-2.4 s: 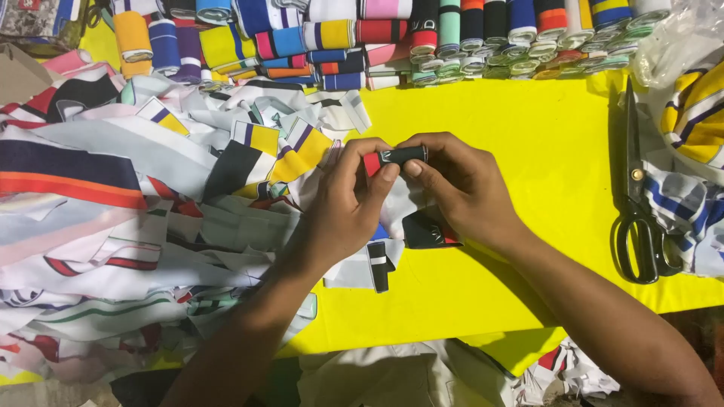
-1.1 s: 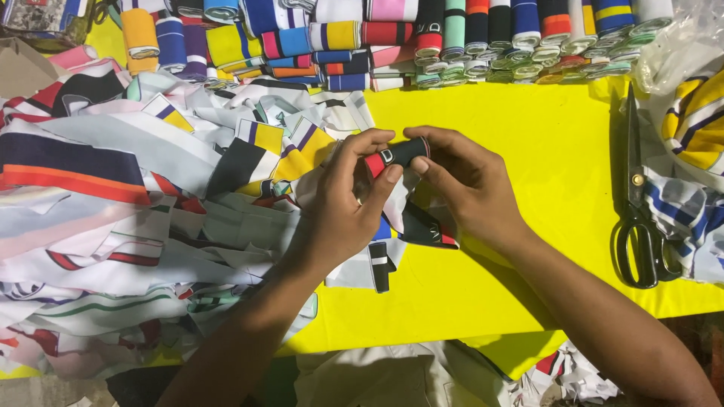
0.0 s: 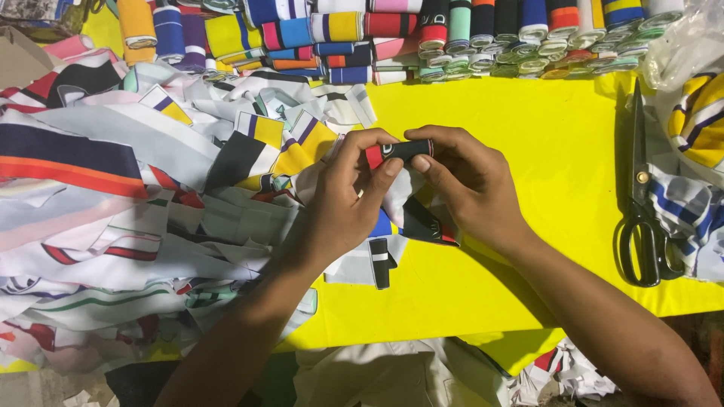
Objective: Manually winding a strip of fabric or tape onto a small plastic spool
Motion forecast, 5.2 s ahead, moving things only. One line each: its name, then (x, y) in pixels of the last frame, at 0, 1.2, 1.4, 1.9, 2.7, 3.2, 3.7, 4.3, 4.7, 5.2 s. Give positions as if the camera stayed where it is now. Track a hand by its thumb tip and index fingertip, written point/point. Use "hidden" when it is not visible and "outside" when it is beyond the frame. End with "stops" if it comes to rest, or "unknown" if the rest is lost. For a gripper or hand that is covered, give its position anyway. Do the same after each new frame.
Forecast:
black and red lettered fabric roll: (399, 153) (400, 157) (399, 156) (398, 162) (401, 151) (451, 108) (472, 98) (415, 154) (404, 158) (405, 159)
left hand: (392, 168)/(388, 141) (395, 170)/(391, 135) (395, 170)/(389, 149) (400, 171)/(393, 147) (382, 175)/(381, 132) (420, 211)/(412, 199) (426, 239)/(440, 235) (408, 196)/(365, 132) (403, 176)/(398, 148) (392, 175)/(393, 146)
right hand: (423, 167)/(410, 134) (426, 172)/(414, 144) (423, 169)/(417, 135) (418, 169)/(405, 139) (430, 164)/(419, 142) (485, 120)/(489, 102) (503, 109)/(511, 96) (435, 161)/(437, 131) (417, 165)/(410, 115) (425, 171)/(417, 141)

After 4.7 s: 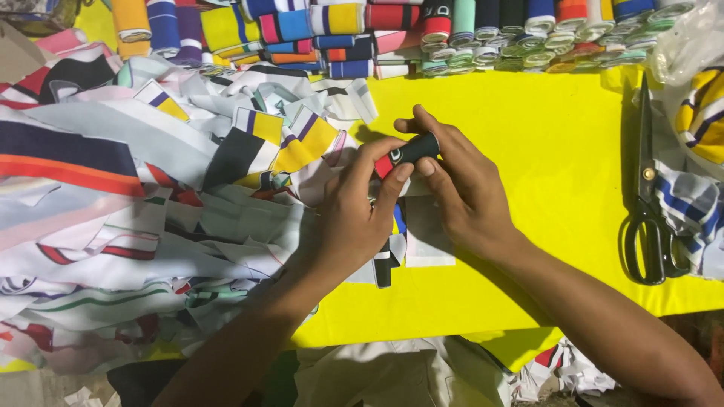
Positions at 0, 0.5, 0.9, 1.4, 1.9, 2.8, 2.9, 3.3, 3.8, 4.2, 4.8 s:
left hand: (407, 173)/(401, 145) (395, 173)/(396, 143) (408, 180)/(402, 133) (399, 171)/(392, 144) (399, 171)/(395, 145) (395, 162)/(404, 133) (392, 171)/(408, 137) (413, 187)/(391, 123) (395, 174)/(402, 143) (412, 189)/(403, 135) (404, 177)/(397, 146)
right hand: (421, 162)/(414, 111) (429, 168)/(420, 138) (426, 173)/(419, 146) (426, 165)/(419, 131) (422, 169)/(411, 144) (429, 166)/(420, 133) (436, 158)/(426, 128) (416, 171)/(410, 144) (427, 168)/(419, 137) (428, 161)/(425, 124) (424, 161)/(415, 140)

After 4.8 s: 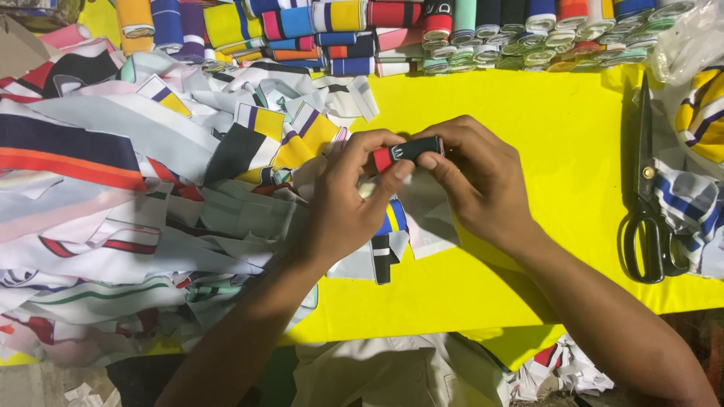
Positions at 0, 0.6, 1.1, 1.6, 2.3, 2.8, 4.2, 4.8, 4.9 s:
left hand: (405, 171)/(398, 140) (414, 183)/(406, 138) (396, 166)/(390, 137) (395, 167)/(395, 138) (403, 176)/(398, 127) (400, 172)/(396, 139) (403, 174)/(400, 140) (400, 176)/(398, 139) (395, 171)/(394, 136)
right hand: (425, 156)/(416, 134) (431, 154)/(425, 119) (424, 159)/(415, 112) (428, 161)/(421, 136) (434, 157)/(439, 123) (427, 163)/(417, 141) (432, 158)/(419, 132) stops

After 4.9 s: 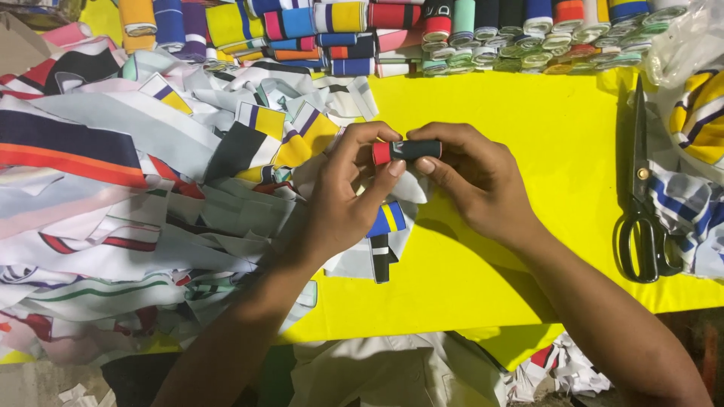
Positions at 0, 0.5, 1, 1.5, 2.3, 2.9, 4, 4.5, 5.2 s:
black and red lettered fabric roll: (407, 151) (401, 147) (407, 153) (410, 154) (409, 147) (405, 148) (400, 153) (367, 134) (328, 65)
left hand: (396, 171)/(394, 137) (394, 167)/(389, 129) (400, 172)/(397, 142) (401, 170)/(404, 134) (400, 165)/(387, 123) (395, 164)/(386, 130) (400, 163)/(384, 136) (367, 145)/(351, 117) (302, 71)/(294, 46)
right hand: (428, 164)/(415, 135) (424, 161)/(409, 147) (426, 161)/(419, 134) (424, 157)/(416, 128) (421, 164)/(416, 133) (419, 164)/(413, 131) (413, 169)/(412, 142) (385, 149)/(391, 122) (357, 76)/(364, 51)

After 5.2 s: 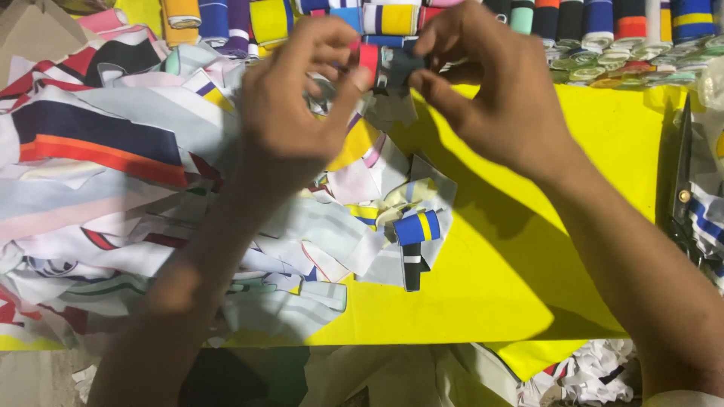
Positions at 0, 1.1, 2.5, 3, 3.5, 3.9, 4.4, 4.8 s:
black and red lettered fabric roll: (387, 67) outside outside outside hidden hidden hidden hidden
yellow and white fabric strip with purple stripe: (353, 145) (353, 145) (353, 145) (353, 145) (353, 145) (353, 145) (315, 162) (369, 187)
left hand: (361, 73)/(356, 47) (335, 58)/outside (349, 54)/outside (360, 42)/outside (361, 51)/outside (301, 185)/(315, 163) (353, 243)/(361, 228) (350, 217)/(341, 183)
right hand: (412, 79)/(424, 54) outside (415, 7)/(395, 2) (412, 4)/outside unknown

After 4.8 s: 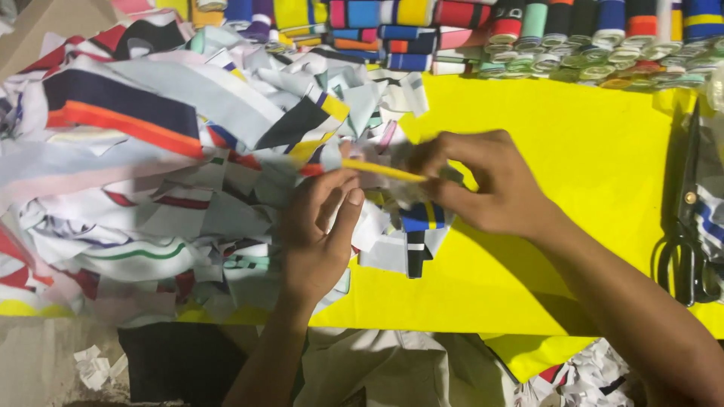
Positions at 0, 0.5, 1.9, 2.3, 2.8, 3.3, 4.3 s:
yellow and white fabric strip with purple stripe: (379, 170) (455, 192) (491, 176) (465, 164) (475, 169) (458, 173) (487, 163)
black fabric piece with red stripe: (311, 165) (318, 157) (265, 101) stops
left hand: (360, 196)/(353, 167) (428, 166)/(423, 149) (491, 192)/(491, 173) (478, 109)/(492, 82) (476, 122)/(489, 84) (460, 125)/(474, 99) (475, 148)/(488, 133)
right hand: (420, 184)/(426, 186) (580, 219)/(589, 224) (538, 249)/(519, 259) (527, 225)/(521, 237) (486, 205)/(470, 209) (484, 203)/(482, 207) (510, 154)/(503, 140)

